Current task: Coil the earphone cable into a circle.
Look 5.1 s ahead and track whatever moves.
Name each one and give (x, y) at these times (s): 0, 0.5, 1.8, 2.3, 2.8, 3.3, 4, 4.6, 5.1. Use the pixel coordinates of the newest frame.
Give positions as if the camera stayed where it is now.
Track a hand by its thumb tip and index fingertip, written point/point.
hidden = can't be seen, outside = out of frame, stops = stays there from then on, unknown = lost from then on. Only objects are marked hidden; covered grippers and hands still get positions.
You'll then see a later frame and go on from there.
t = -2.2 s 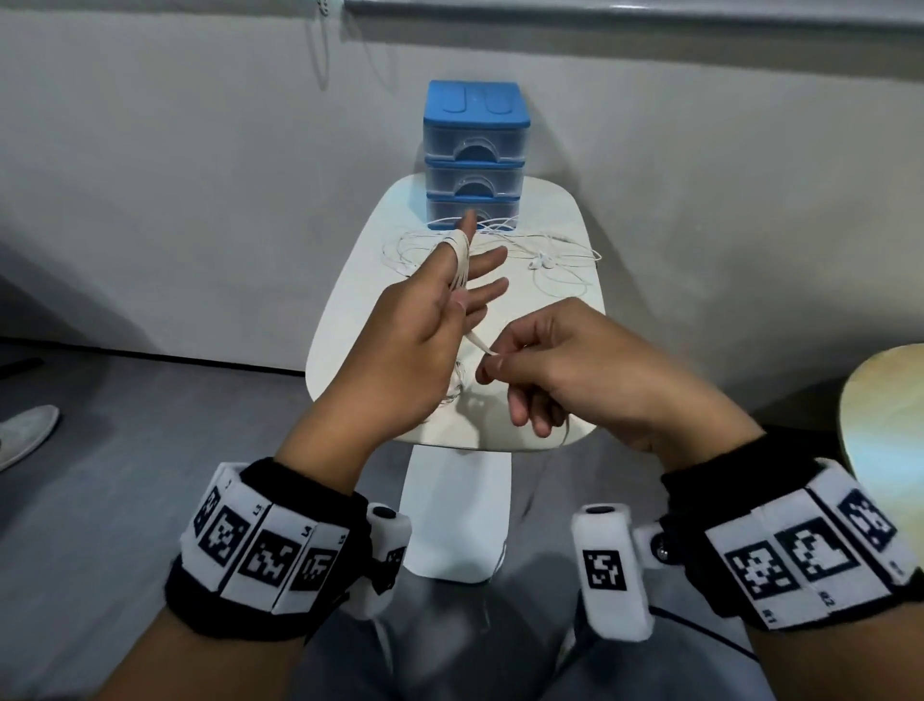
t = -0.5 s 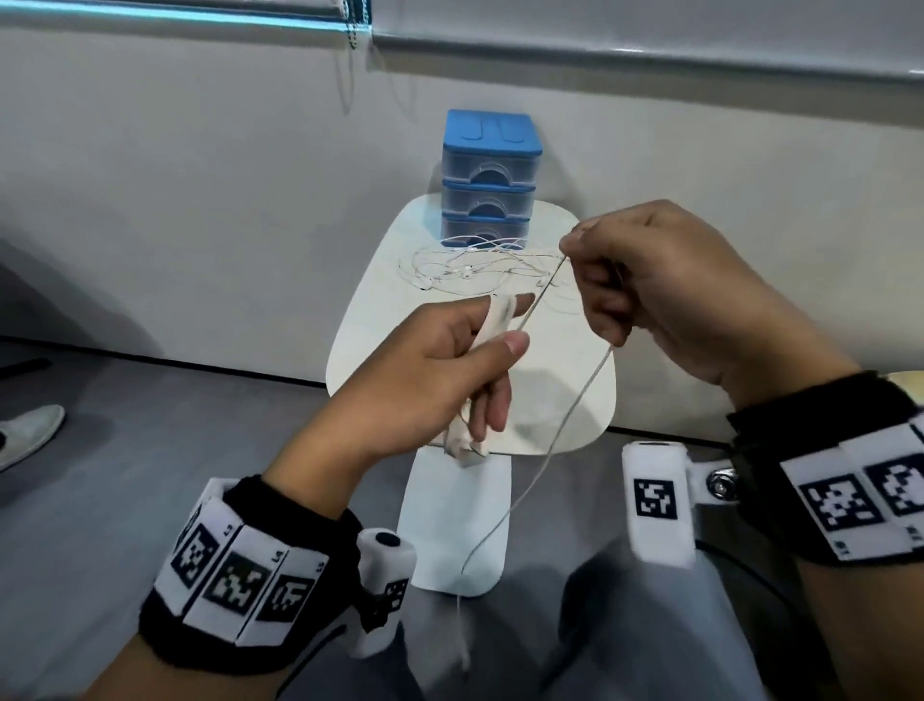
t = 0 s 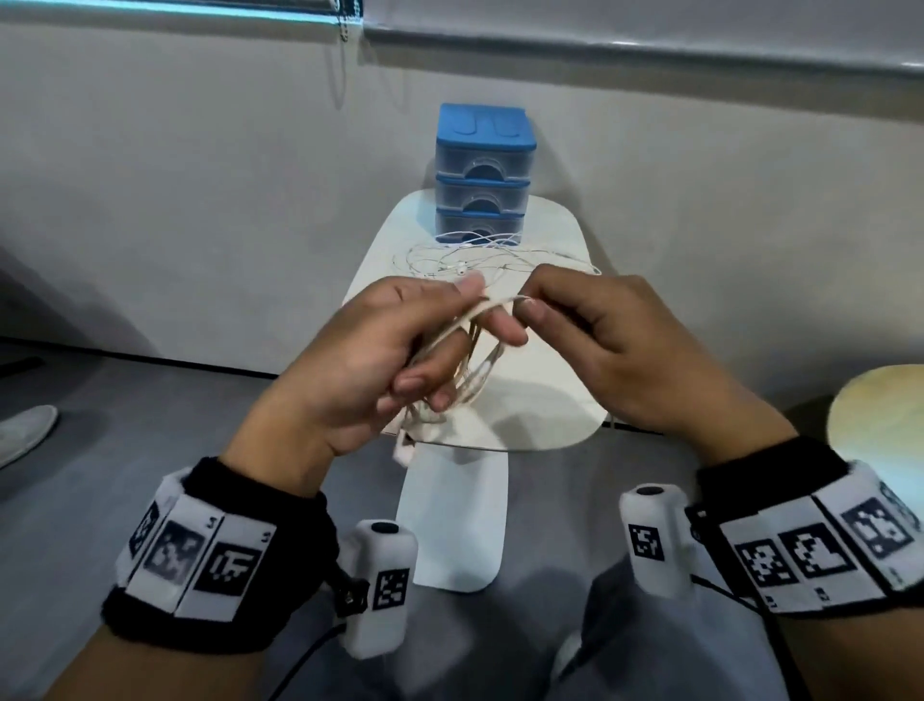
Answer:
off-white wired earphones: (465, 354) (466, 284) (489, 338) (513, 323) (529, 300) (504, 301) (499, 299) (476, 299) (485, 275)
left hand: (474, 270)/(523, 327) (478, 277)/(508, 252) (493, 277)/(507, 297) (517, 277)/(516, 269) (524, 258)/(526, 254) (493, 261)/(491, 262) (500, 267)/(510, 249) (464, 253)/(482, 261) (486, 237)/(491, 229)
right hand: (520, 306)/(524, 327) (536, 302)/(584, 337) (503, 257)/(539, 325) (524, 241)/(567, 311) (562, 279)/(561, 286) (538, 276)/(549, 242) (532, 313)/(523, 248) (542, 320)/(545, 319) (518, 256)/(540, 219)

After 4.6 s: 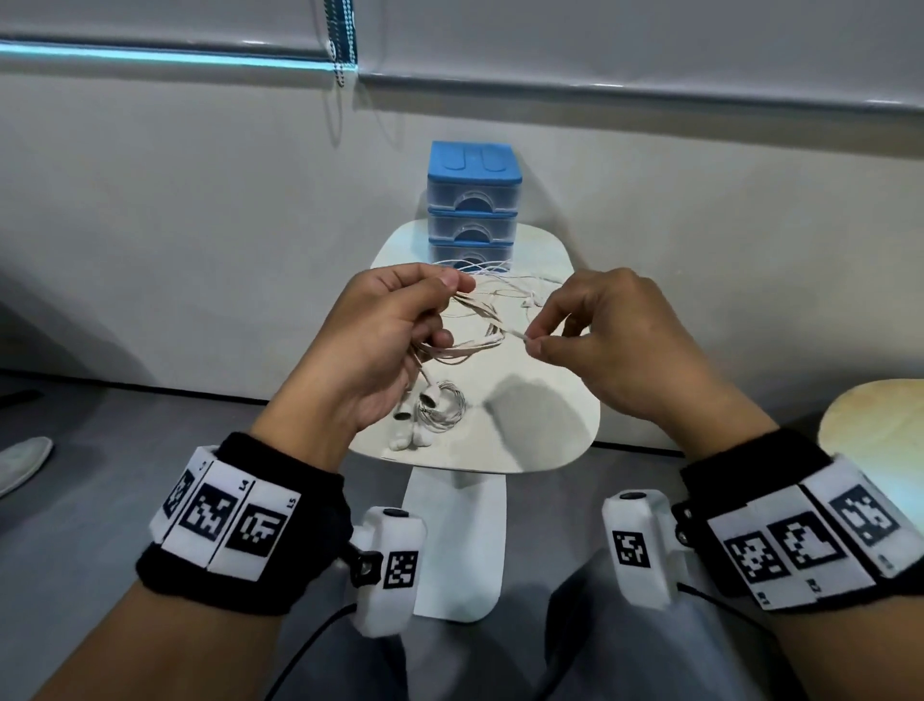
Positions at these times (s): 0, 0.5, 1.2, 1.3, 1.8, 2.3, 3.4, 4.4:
off-white wired earphones: (465, 327) (471, 304) (495, 321) (494, 316) (498, 327) (474, 320) (552, 343) (531, 370)
left hand: (452, 284)/(470, 291) (472, 269)/(476, 261) (485, 280)/(504, 270) (492, 292)/(511, 269) (498, 315)/(512, 314) (485, 274)/(485, 272) (540, 322)/(540, 314) (508, 352)/(502, 351)
right hand: (528, 345)/(531, 344) (501, 286)/(522, 252) (524, 316)/(527, 265) (524, 317)/(526, 261) (493, 370)/(503, 297) (495, 349)/(485, 256) (568, 350)/(583, 338) (553, 354)/(558, 362)

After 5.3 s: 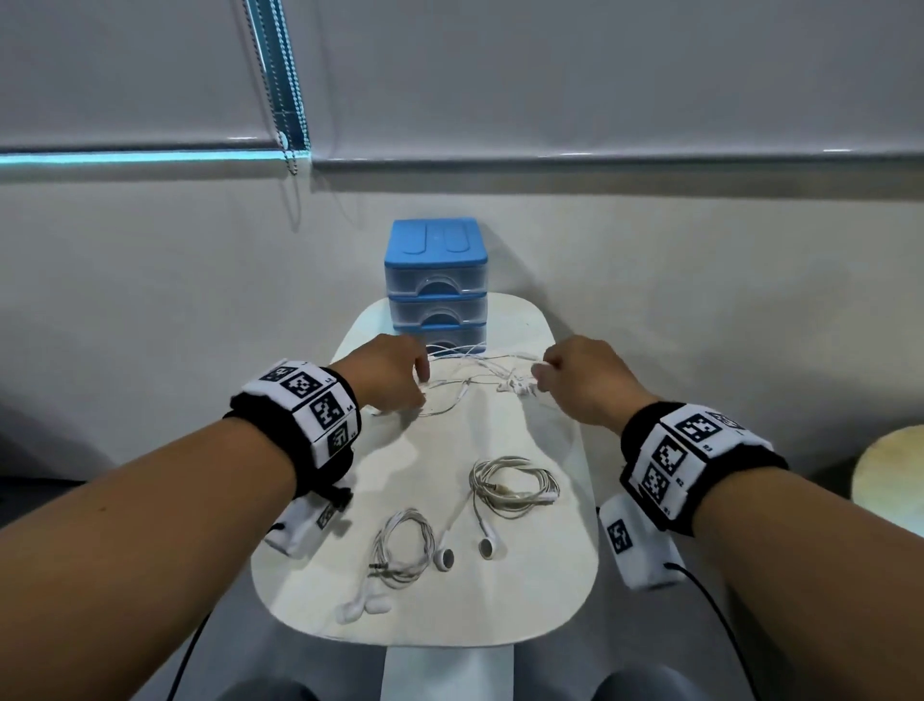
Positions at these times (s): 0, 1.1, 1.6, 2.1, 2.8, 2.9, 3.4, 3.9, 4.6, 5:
white wired earphones: (484, 373) (499, 246) (465, 183) hidden hidden hidden hidden outside hidden hidden
left hand: (419, 396)/(419, 381) (539, 381)/(524, 374) (482, 98)/(503, 182) (507, 684)/(501, 621) (360, 590)/(418, 626) (354, 564)/(404, 623) (370, 568)/(376, 624) (501, 588)/(473, 483) (520, 580)/(507, 650) (440, 582)/(437, 638)
right hand: (540, 359)/(548, 381) outside (605, 188)/(577, 184) (583, 429)/(525, 494) (710, 504)/(656, 581) (699, 495)/(658, 568) (583, 449)/(558, 515) (560, 438)/(522, 389) (555, 504)/(546, 529) (540, 473)/(540, 503)

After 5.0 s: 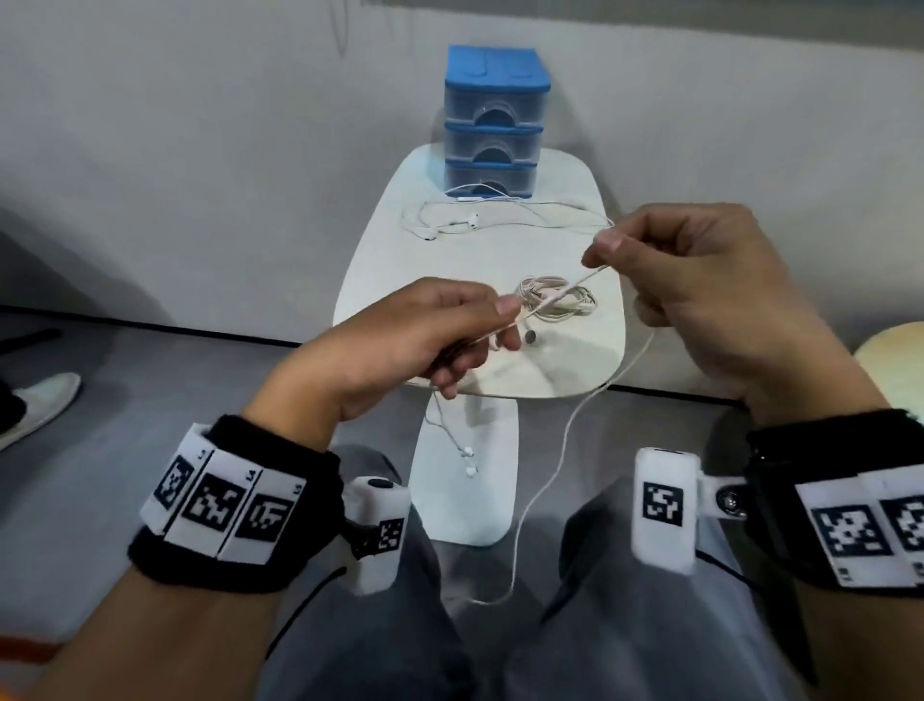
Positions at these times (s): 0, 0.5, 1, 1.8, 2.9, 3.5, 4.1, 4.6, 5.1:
white wired earphones: (537, 308) (460, 284) (505, 277) (532, 249) (492, 199) (480, 165) (500, 215) (511, 256) (510, 252)
left hand: (516, 303)/(507, 350) (459, 185)/(496, 186) (501, 228)/(535, 270) (524, 223)/(540, 288) (502, 170)/(537, 137) (482, 125)/(544, 112) (519, 143)/(564, 252) (513, 207)/(518, 199) (514, 216)/(514, 206)
right hand: (602, 236)/(597, 266) (477, 388)/(475, 423) (563, 237)/(559, 284) (604, 159)/(601, 208) (523, 272)/(537, 324) (567, 214)/(569, 259) (529, 170)/(550, 223) (535, 177)/(559, 247) (565, 249)/(554, 265)

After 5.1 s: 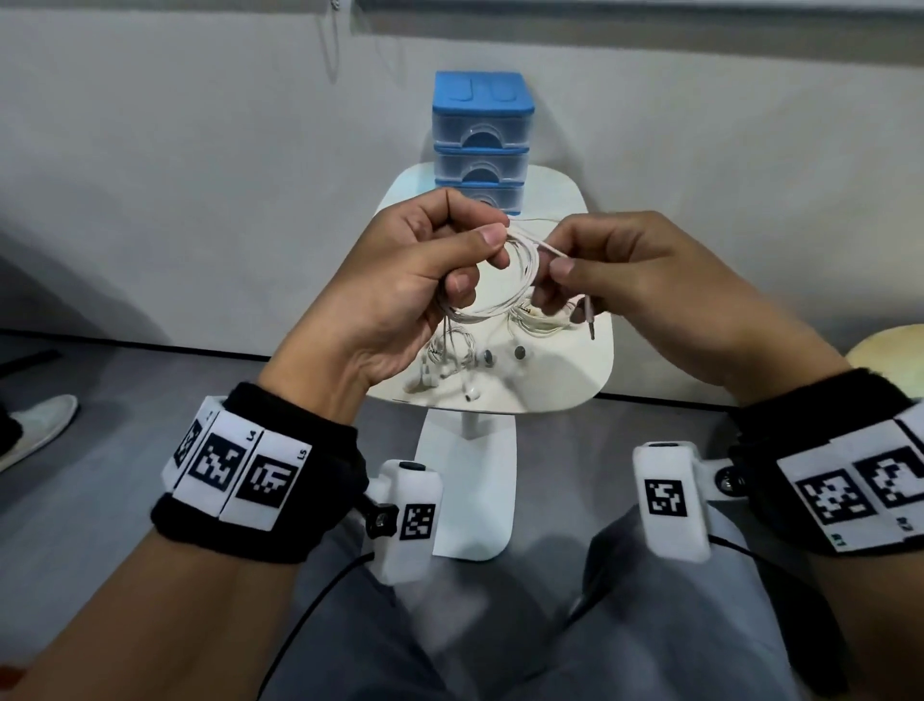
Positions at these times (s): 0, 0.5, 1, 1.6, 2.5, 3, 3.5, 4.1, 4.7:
white wired earphones: (494, 275) (491, 262) (503, 262) (505, 287) (469, 249) (484, 273) (460, 249) (487, 235) (479, 226)
left hand: (496, 241)/(495, 232) (486, 221)/(484, 221) (493, 223)/(514, 222) (504, 241)/(509, 268) (479, 201)/(474, 214) (498, 249)/(504, 241) (457, 200)/(472, 208) (479, 197)/(485, 181) (453, 181)/(484, 163)
right hand: (546, 270)/(536, 286) (523, 240)/(518, 209) (511, 278)/(518, 202) (547, 229)/(536, 228) (499, 230)/(521, 183) (500, 278)/(509, 208) (522, 272)/(500, 230) (519, 229)/(516, 216) (489, 227)/(480, 194)

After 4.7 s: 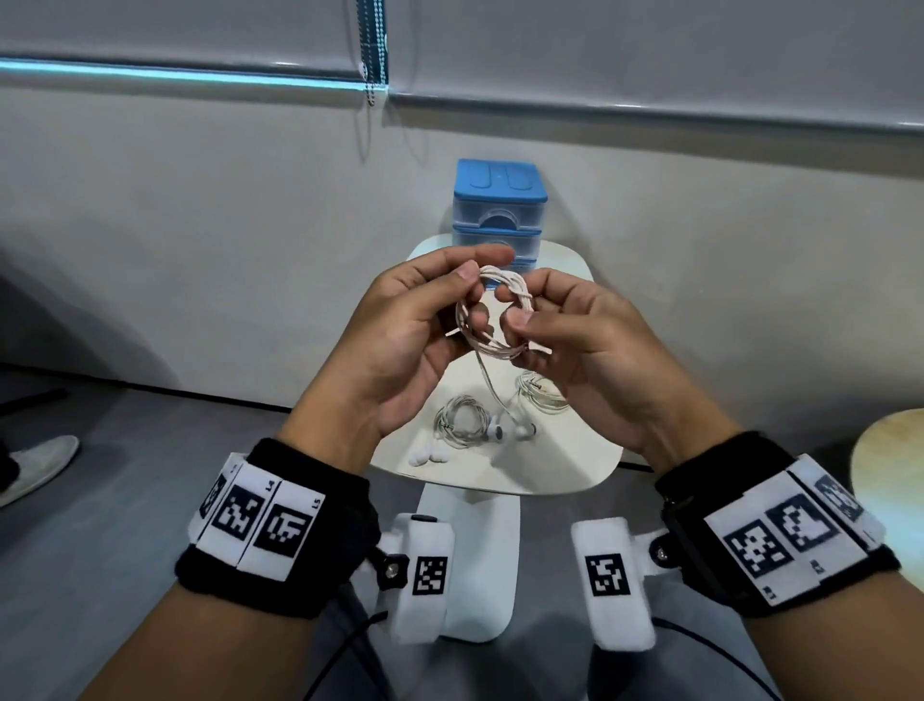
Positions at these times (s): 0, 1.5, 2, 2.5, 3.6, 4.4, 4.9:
white wired earphones: (495, 311) (486, 292) (475, 284) (441, 356) (441, 368) stops
white wired earphones: (506, 294) (506, 294) (506, 294) (506, 294) (534, 293) (593, 159) (613, 101)
left hand: (475, 275)/(504, 260) (509, 261)/(515, 229) (452, 289)/(459, 275) (427, 336)/(430, 323) (469, 329)/(468, 312) (509, 176)/(506, 212) (483, 38)/(459, 130)
right hand: (507, 319)/(499, 289) (503, 284)/(518, 248) (498, 292)/(502, 279) (471, 361)/(477, 364) (604, 307)/(610, 318) (676, 166)/(659, 150) (805, 215)/(773, 215)

